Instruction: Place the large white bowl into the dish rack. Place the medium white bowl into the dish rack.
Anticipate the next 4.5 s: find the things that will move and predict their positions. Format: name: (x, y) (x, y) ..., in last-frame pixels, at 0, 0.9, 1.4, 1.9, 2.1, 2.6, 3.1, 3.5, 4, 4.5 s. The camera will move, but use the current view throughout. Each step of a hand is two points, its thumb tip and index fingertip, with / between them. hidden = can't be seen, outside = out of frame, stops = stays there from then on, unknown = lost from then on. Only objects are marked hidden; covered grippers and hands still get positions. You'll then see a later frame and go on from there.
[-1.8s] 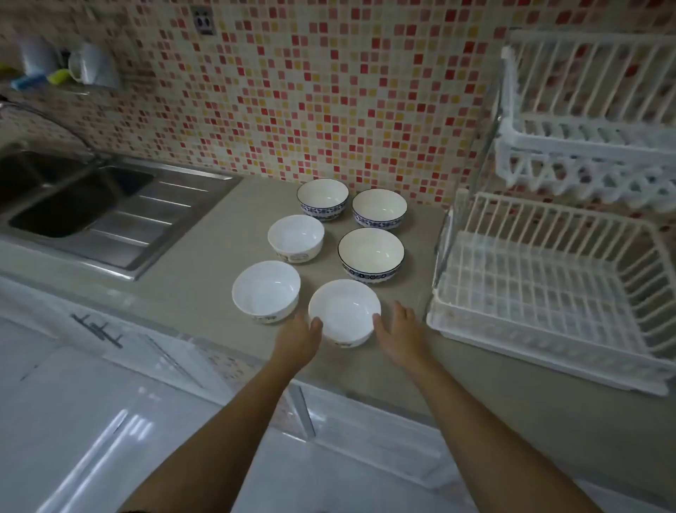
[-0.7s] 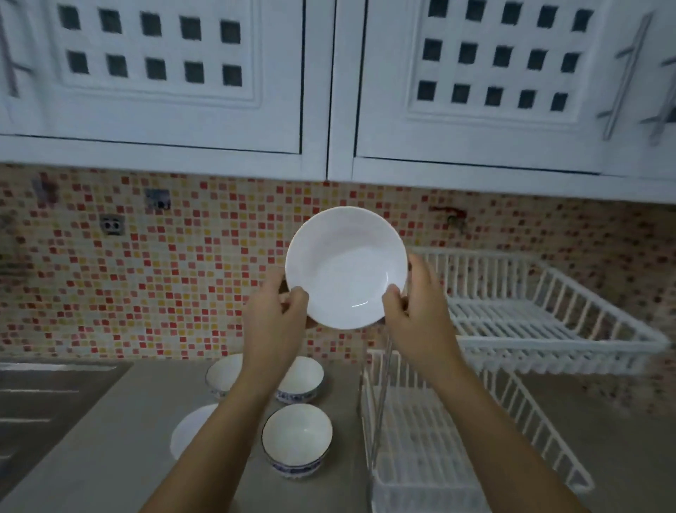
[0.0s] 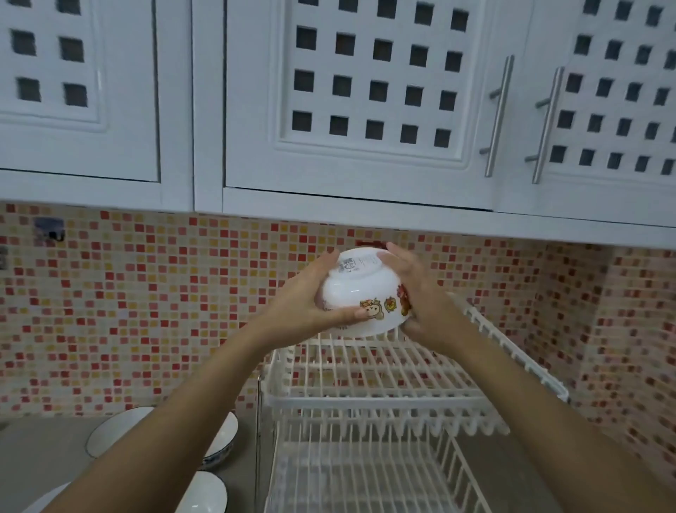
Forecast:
large white bowl with cartoon print: (364, 293) (341, 344) stops
medium white bowl with cartoon print: outside outside outside outside outside outside outside (60, 395) (319, 285) (345, 303)
left hand: (369, 311)/(345, 249) (353, 360)/(337, 318) (344, 352)/(336, 303) (195, 295)/(187, 281) (90, 372)/(83, 356) outside outside (3, 376)/(10, 377) (267, 302)/(277, 274) (349, 325)/(329, 261)
right hand: (379, 310)/(377, 250) (357, 371)/(358, 306) (369, 362)/(362, 301) (210, 308)/(234, 269) (118, 398)/(154, 351) outside outside (118, 400)/(145, 362) (356, 287)/(355, 253) (360, 339)/(372, 269)

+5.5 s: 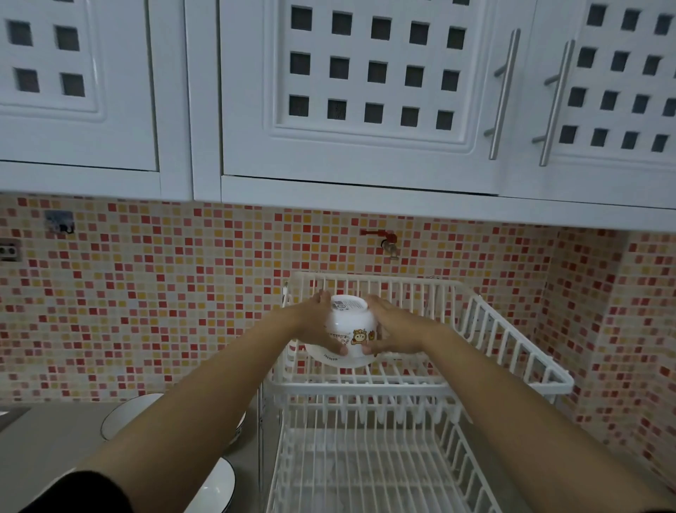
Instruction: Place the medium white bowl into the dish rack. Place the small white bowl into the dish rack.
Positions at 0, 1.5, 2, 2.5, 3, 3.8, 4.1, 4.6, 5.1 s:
medium white bowl with cartoon print: (345, 328) hidden hidden (329, 327) stops
small white bowl with colorful print: hidden (89, 493) (77, 459) (99, 320) (277, 259) (355, 300) (353, 324) (350, 332) (348, 330)
left hand: (348, 351)/(329, 290) (32, 497)/outside (18, 482)/(19, 477) (31, 342)/(34, 303) (198, 255)/(226, 244) (339, 342)/(343, 264) (330, 372)/(339, 277) (334, 376)/(337, 281) (338, 369)/(336, 284)
right hand: (359, 346)/(365, 291) (87, 504)/(135, 483) (89, 475)/(115, 451) (117, 344)/(146, 305) (307, 268)/(308, 234) (359, 349)/(377, 267) (357, 374)/(357, 285) (353, 383)/(359, 296) (352, 380)/(367, 288)

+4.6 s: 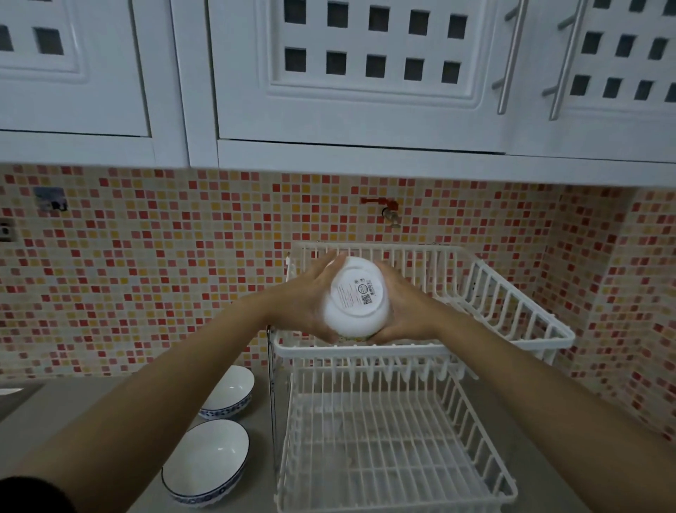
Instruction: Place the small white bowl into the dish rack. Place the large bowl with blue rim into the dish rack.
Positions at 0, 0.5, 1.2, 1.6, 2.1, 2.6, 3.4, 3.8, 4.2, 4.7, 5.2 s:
large blue-rimmed bowl: (206, 462) (206, 462) (206, 462) (206, 462) (206, 462) (206, 448) (203, 235) (408, 234) (494, 239) (462, 285) (436, 300)
left hand: (343, 338)/(343, 247) (347, 331)/(342, 249) (319, 257)/(316, 227) (172, 259)/(172, 236) (137, 401)/(137, 397) (159, 455)/(166, 452) (132, 223)/(149, 238) (360, 168)/(387, 203) (500, 258)/(476, 223) (463, 309)/(456, 255) (444, 323)/(438, 270)
right hand: (361, 344)/(365, 261) (361, 341)/(372, 253) (367, 281)/(378, 226) (215, 287)/(236, 236) (213, 415)/(241, 395) (233, 457)/(242, 439) (253, 250)/(253, 231) (452, 238)/(448, 197) (518, 253)/(517, 203) (477, 301)/(465, 250) (461, 322)/(443, 270)

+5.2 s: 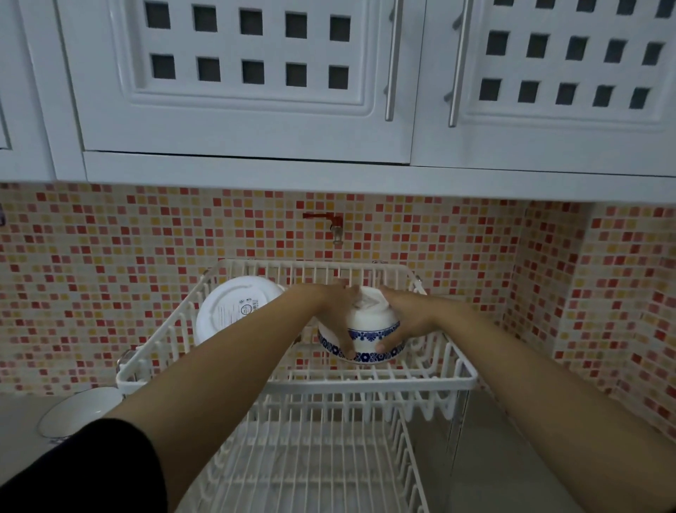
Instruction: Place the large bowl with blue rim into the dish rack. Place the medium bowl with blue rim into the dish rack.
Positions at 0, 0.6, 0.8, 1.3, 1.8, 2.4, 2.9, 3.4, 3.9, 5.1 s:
medium blue-rimmed bowl: (176, 414) (176, 414) (176, 414) (176, 414) (176, 414) (177, 423) (135, 403) (11, 371) (186, 288) (371, 262)
left hand: (354, 354)/(363, 292) (349, 301)/(362, 247) (301, 236)/(307, 201) (8, 329)/(14, 300) (20, 424)/(30, 423) (123, 427)/(131, 433) (55, 415)/(73, 413) outside (19, 274)/(54, 270) (362, 263)/(354, 223)
right hand: (370, 353)/(370, 292) (372, 309)/(381, 257) (330, 252)/(349, 211) (20, 339)/(82, 290) (96, 408)/(135, 389) (161, 429)/(169, 433) (111, 409)/(138, 397) outside (199, 278)/(205, 286) (383, 289)/(388, 206)

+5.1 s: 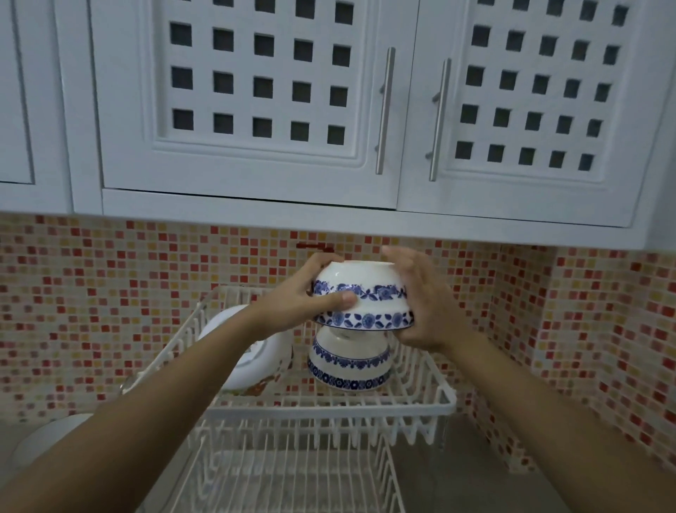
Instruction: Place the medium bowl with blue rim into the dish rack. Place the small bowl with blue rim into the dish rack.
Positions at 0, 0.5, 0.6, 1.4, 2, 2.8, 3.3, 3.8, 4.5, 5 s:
medium blue-rimmed bowl: (362, 296) (361, 305) (359, 319) (351, 340) stops
small blue-rimmed bowl: (49, 441) (49, 441) (49, 441) (49, 441) (49, 441) (49, 441) (49, 448) (51, 419) (16, 316) (209, 272)
left hand: (356, 299)/(348, 261) (365, 325)/(346, 283) (362, 333)/(346, 292) (354, 359)/(339, 311) (248, 278)/(249, 255) outside (11, 453)/(2, 459) (5, 439)/(5, 444) outside (102, 255)/(151, 225)
right hand: (372, 320)/(378, 249) (368, 327)/(371, 274) (368, 337)/(368, 289) (361, 358)/(358, 315) (271, 309)/(286, 269) (27, 435)/(64, 418) (74, 446)/(93, 445) (85, 425)/(97, 420) (70, 303)/(91, 320) (271, 267)/(268, 298)

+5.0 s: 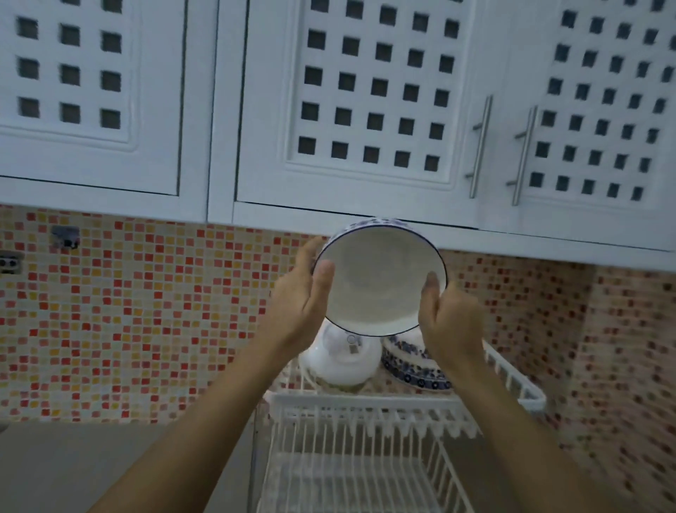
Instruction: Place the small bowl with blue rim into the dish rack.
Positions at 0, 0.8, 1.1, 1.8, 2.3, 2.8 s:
small blue-rimmed bowl: (379, 277) (491, 290) (483, 309) (469, 342) (467, 352) (464, 351)
left hand: (326, 259)/(330, 235) (497, 315)/(475, 259) (490, 347)/(475, 280) (463, 383)/(464, 304) (459, 390)/(463, 318) (457, 389)/(454, 307)
right hand: (427, 274)/(421, 301) (508, 315)/(516, 257) (516, 344)/(501, 270) (485, 383)/(473, 304) (480, 396)/(470, 317) (475, 396)/(469, 313)

